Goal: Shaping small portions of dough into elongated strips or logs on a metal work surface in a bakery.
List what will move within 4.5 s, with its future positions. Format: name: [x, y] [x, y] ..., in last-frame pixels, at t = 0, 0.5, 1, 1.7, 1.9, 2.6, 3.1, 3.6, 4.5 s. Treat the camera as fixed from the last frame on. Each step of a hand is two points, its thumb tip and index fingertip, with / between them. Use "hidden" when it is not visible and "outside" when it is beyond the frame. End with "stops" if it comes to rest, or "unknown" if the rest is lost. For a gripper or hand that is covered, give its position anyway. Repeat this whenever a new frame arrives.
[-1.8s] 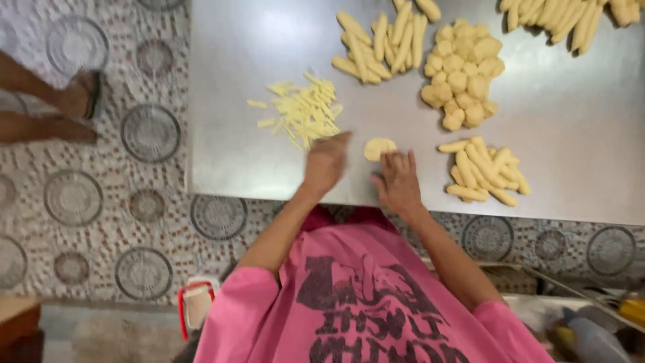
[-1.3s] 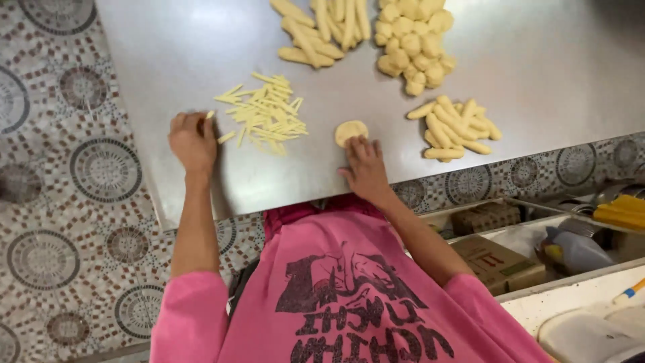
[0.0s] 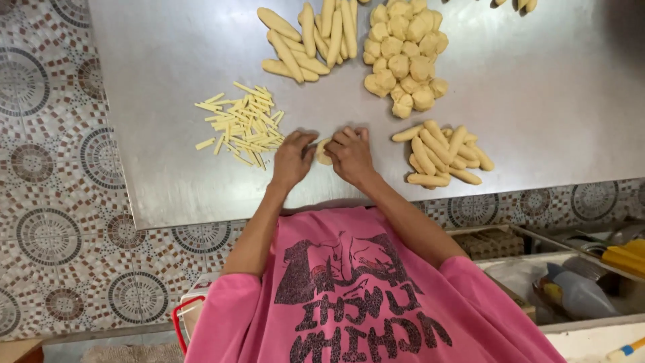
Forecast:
dough piece: [324, 151] [333, 149] [336, 150] [318, 167] [319, 125] [329, 130] [341, 168] hidden hidden
dough piece: [438, 88] [438, 88] [438, 88] [438, 88] [438, 88] [438, 88] [424, 89] [327, 152] [333, 153]
left hand: [316, 149]/[319, 137] [328, 146]/[324, 134] [331, 151]/[330, 136] [313, 181]/[304, 150] [263, 190]/[263, 176] [336, 145]/[315, 108] [344, 175]/[339, 164] [303, 129]/[303, 97] [222, 145]/[219, 137]
right hand: [324, 149]/[327, 150] [336, 151]/[334, 130] [336, 153]/[336, 141] [319, 196]/[322, 166] [299, 122]/[311, 85] [328, 145]/[338, 101] [417, 80]/[437, 68] [319, 155]/[316, 146] [323, 184]/[333, 161]

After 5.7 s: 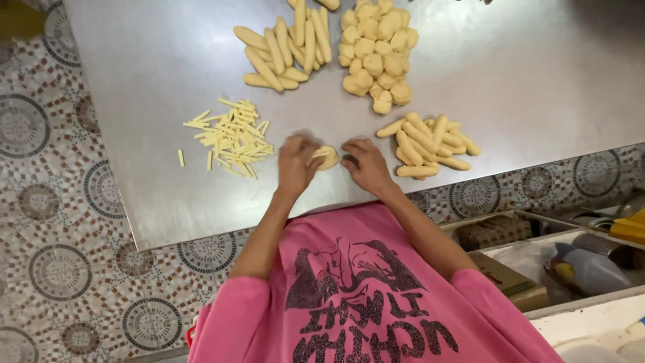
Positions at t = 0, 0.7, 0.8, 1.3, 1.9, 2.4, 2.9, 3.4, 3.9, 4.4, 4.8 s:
dough piece: [326, 157] [324, 162] [321, 158] [318, 177] [323, 132] [326, 150] [343, 192] [278, 108] hidden hidden hidden
dough piece: [401, 94] [401, 94] [401, 94] [401, 94] [401, 94] [401, 94] [394, 88] [387, 94] [313, 161] stops
left hand: [323, 156]/[319, 148] [317, 168]/[316, 164] [317, 162]/[315, 145] [316, 182]/[313, 174] [266, 205]/[269, 191] [336, 145]/[306, 116] [349, 193]/[345, 187] [256, 81]/[237, 74] [298, 186]/[302, 153] [303, 180]/[311, 149] [191, 157]/[184, 159]
right hand: [341, 160]/[341, 147] [320, 167]/[326, 159] [316, 163]/[320, 153] [318, 183]/[321, 172] [288, 95]/[308, 62] [325, 151]/[333, 110] [388, 98]/[398, 79] [385, 103]/[392, 92] [319, 169]/[316, 146] [320, 181]/[324, 147] [301, 205]/[308, 169]

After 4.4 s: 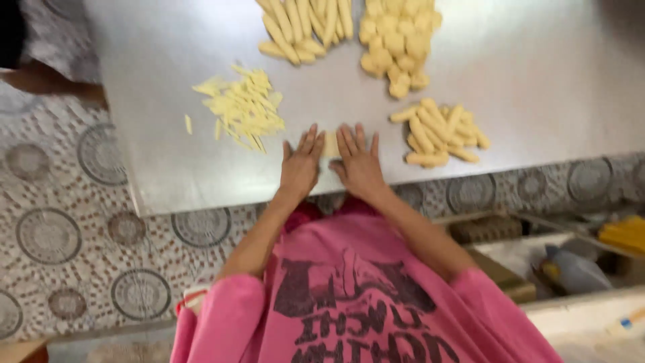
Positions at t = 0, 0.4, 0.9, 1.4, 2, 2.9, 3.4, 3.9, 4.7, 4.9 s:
dough piece: [330, 144] [330, 147] [333, 148] [330, 151] [326, 162] [327, 156] [337, 160] [312, 152] [251, 44] [251, 44]
dough piece: [419, 80] [419, 80] [419, 80] [419, 80] [419, 80] [419, 80] [419, 80] [410, 77] [333, 137] [327, 142]
thin cheese strip: [188, 124] [196, 124] [330, 141] hidden hidden hidden hidden hidden hidden hidden
left hand: [312, 165]/[323, 134] [199, 131]/[192, 132] [326, 142]/[327, 144] [327, 146]/[327, 132] [328, 170]/[327, 157] [336, 191]/[320, 156] [343, 194]/[324, 156] [317, 149]/[315, 143] [328, 152]/[333, 126] [309, 147]/[311, 125]
right hand: [330, 167]/[338, 132] [309, 190]/[320, 154] [344, 149]/[345, 134] [329, 150]/[330, 132] [324, 171]/[327, 157] [308, 197]/[317, 159] [332, 193]/[347, 151] [405, 86]/[410, 82] [336, 154]/[336, 124] [331, 164]/[339, 130]

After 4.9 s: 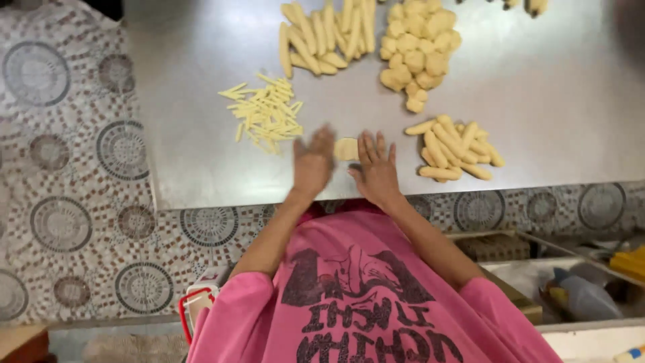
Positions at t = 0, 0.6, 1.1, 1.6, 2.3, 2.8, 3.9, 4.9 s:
dough piece: [347, 149] [350, 153] [351, 149] [347, 159] [355, 121] [347, 143] [242, 36] [245, 37]
dough piece: [415, 104] [415, 104] [415, 104] [415, 104] [415, 104] [415, 104] [334, 155] [337, 154]
thin cheese strip: [239, 132] [337, 155] hidden hidden hidden hidden hidden hidden
left hand: [328, 153]/[332, 132] [329, 158]/[331, 153] [346, 150]/[347, 134] [345, 163]/[343, 149] [298, 190]/[300, 177] [359, 139]/[336, 107] [276, 83]/[250, 48] [263, 145]/[262, 145]
right hand: [348, 171]/[359, 138] [366, 160]/[374, 139] [350, 151]/[353, 136] [342, 166]/[346, 149] [316, 95]/[343, 62] [350, 144]/[362, 104] [336, 158]/[331, 144] [313, 192]/[325, 158]

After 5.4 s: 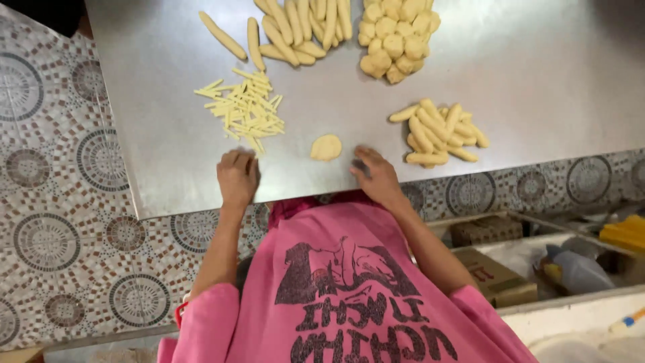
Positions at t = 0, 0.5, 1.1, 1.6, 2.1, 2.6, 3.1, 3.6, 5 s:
dough piece: [326, 147] [327, 151] [330, 153] [320, 156] [307, 147] [319, 143] [322, 142] hidden hidden
dough piece: hidden hidden hidden hidden hidden hidden outside outside [313, 153]
thin cheese strip: [255, 154] [327, 144] hidden hidden hidden hidden hidden hidden hidden
left hand: [255, 159]/[253, 157] [320, 150]/[316, 138] [324, 156]/[322, 144] [298, 185]/[292, 163] [321, 195]/[305, 156] [339, 176]/[325, 146] [322, 136]/[324, 130] [274, 22]/outside [259, 154]/[259, 155]
right hand: [349, 170]/[353, 151] [334, 148]/[329, 134] [327, 158]/[332, 149] [304, 192]/[309, 159] [302, 189]/[303, 158] [324, 190]/[330, 145] outside outside [299, 180]/[307, 150]

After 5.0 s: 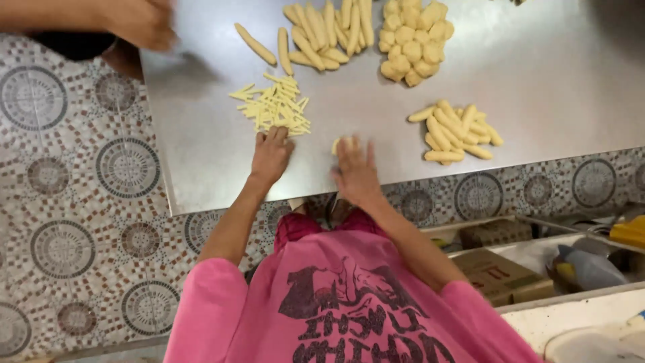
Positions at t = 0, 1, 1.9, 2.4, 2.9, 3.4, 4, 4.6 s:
dough piece: [344, 146] [347, 149] [333, 144] [335, 146] [356, 143] [354, 152] [339, 113] hidden
left hand: [290, 149]/[290, 150] [346, 149]/[341, 147] [301, 154]/[302, 135] [293, 174]/[299, 162] [361, 176]/[346, 146] [367, 186]/[355, 155] [334, 96]/[345, 100] [335, 55]/[330, 43]
right hand: [330, 172]/[337, 144] [347, 151]/[352, 149] [308, 158]/[330, 129] [305, 172]/[325, 139] [344, 176]/[343, 146] [357, 196]/[357, 151] [433, 31]/[439, 16] [423, 43]/[428, 27]

